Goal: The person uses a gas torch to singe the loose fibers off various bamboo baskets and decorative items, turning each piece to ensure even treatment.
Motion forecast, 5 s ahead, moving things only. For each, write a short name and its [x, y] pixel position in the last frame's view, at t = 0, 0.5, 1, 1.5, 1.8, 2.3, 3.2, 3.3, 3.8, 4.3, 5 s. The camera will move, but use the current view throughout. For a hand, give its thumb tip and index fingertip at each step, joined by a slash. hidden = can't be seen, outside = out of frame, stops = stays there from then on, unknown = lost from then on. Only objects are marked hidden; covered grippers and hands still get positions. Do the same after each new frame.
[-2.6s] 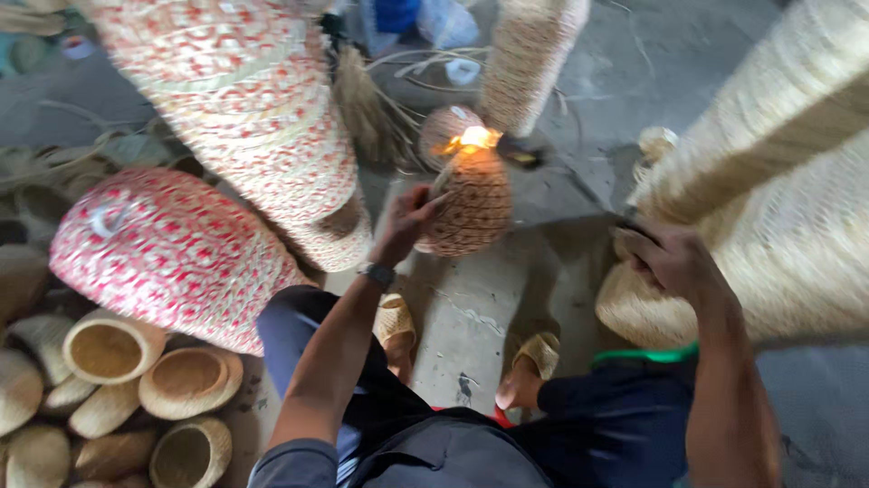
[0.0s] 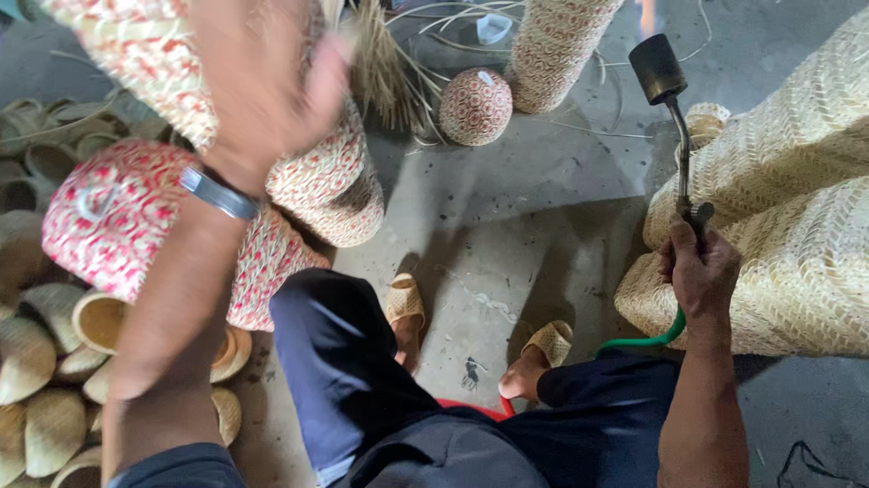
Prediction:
gas torch: [682, 146] [676, 158] [678, 185] [649, 185] [634, 185] [612, 149] [510, 266] [509, 265] [522, 256] [593, 198] [510, 211]
stack of nested red-patterned baskets: [475, 107] [475, 107] [464, 99] [463, 113] [496, 190] [523, 222] [460, 325] [468, 328] [463, 321] [457, 316] [457, 316]
red-patterned woven dome basket: hidden hidden hidden hidden hidden hidden hidden hidden hidden [531, 276] [484, 156]
right hand: [677, 223]/[669, 241] [672, 226]/[667, 240] [677, 248]/[676, 252] [657, 244]/[661, 251] [629, 246]/[634, 249] [588, 219]/[586, 224] [479, 309]/[488, 313] [480, 311]/[490, 314] [489, 300]/[501, 303] [542, 263]/[551, 267] [550, 282]/[565, 261]

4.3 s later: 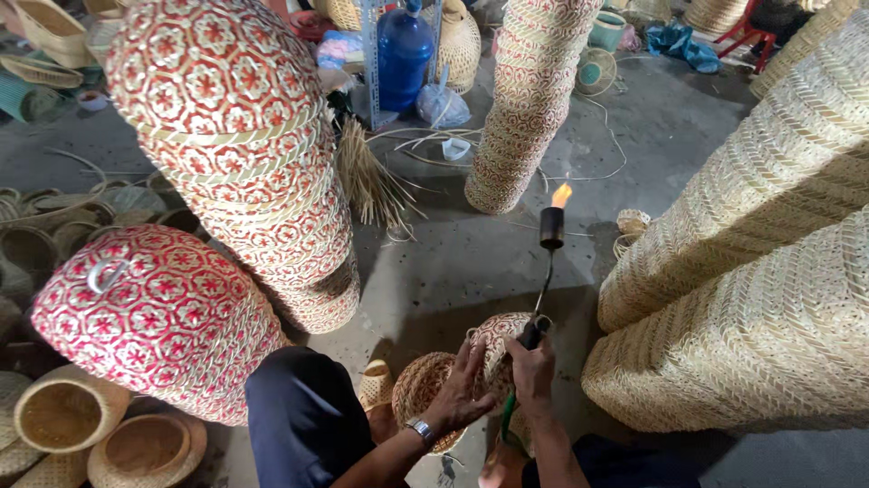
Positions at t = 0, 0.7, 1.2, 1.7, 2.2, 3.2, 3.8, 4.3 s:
gas torch: [546, 282] [478, 291] [527, 269] [541, 293] [534, 271] [526, 314] [530, 285] [589, 250]
red-patterned woven dome basket: [500, 352] [453, 248] [448, 246] [436, 231] [442, 235] [429, 223] [440, 243] [493, 298]
left hand: [492, 394]/[477, 342] [417, 283]/[421, 275] [413, 282]/[412, 264] [406, 276]/[406, 260] [406, 274]/[405, 257] [417, 278]/[409, 261] [430, 297]/[430, 280] [461, 335]/[460, 314]
right hand: [508, 340]/[517, 344] [515, 351]/[526, 333] [545, 333]/[560, 331] [560, 357]/[567, 352] [556, 339]/[561, 336] [541, 370]/[548, 365] [547, 353]/[547, 358] [554, 314]/[568, 326]

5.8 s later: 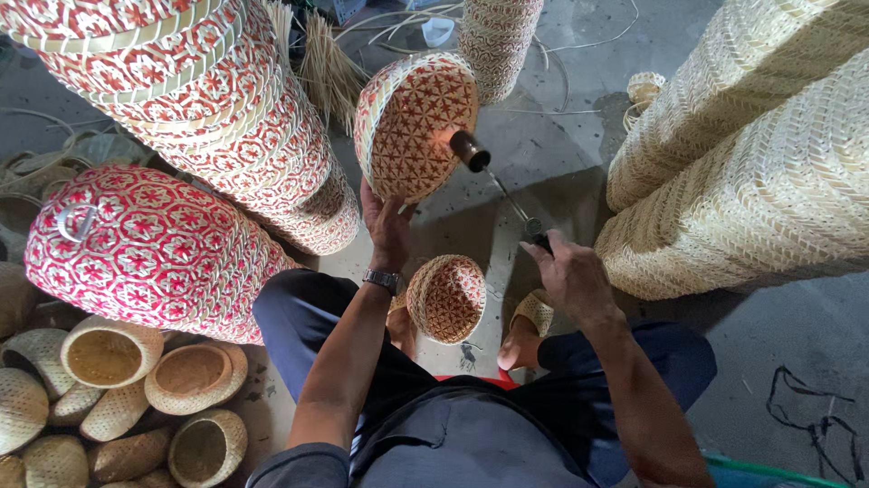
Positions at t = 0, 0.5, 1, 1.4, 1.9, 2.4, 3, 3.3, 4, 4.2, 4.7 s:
gas torch: [505, 194] [508, 186] [536, 178] [545, 180] [545, 181] [544, 171] [594, 179] [545, 211] [564, 180] [545, 187] [564, 184]
red-patterned woven dome basket: [415, 127] [419, 126] [413, 127] [420, 136] [424, 146] [429, 162] [439, 209] [440, 192] [414, 158] [406, 149] [406, 133]
left hand: [398, 195]/[373, 168] [404, 195]/[381, 168] [394, 188]/[381, 165] [377, 168]/[371, 155] [376, 149]/[377, 143] [385, 142]/[386, 145] [449, 188]/[450, 158] [438, 170]/[422, 151] [350, 148]/[358, 147] [336, 143]/[345, 140] [333, 148]/[352, 133]
right hand: [527, 252]/[543, 249] [528, 246]/[538, 244] [561, 240]/[565, 233] [578, 236]/[582, 237] [577, 234]/[582, 243] [581, 232]/[577, 233] [612, 236]/[613, 266] [581, 256]/[589, 278] [614, 237]/[616, 260] [605, 241]/[609, 264] [606, 236]/[610, 264]

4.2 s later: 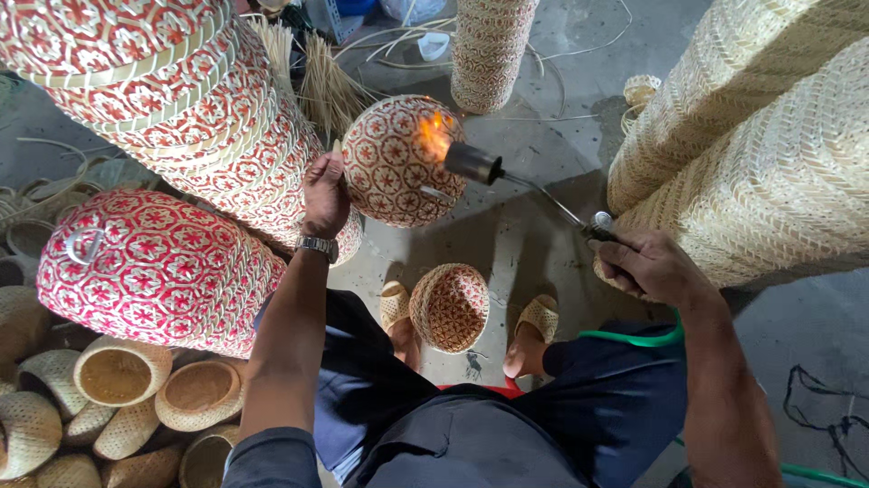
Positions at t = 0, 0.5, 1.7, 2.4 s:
gas torch: [540, 192] [559, 189] [537, 203] [530, 207]
red-patterned woven dome basket: [403, 160] [403, 145] [404, 128] [402, 141]
left hand: [335, 157]/[344, 154] [332, 162]/[351, 147] [351, 165]/[362, 148] [367, 160]/[381, 155]
right hand: [602, 244]/[607, 266] [603, 239]/[609, 267] [585, 257]/[587, 277] [573, 258]/[573, 275]

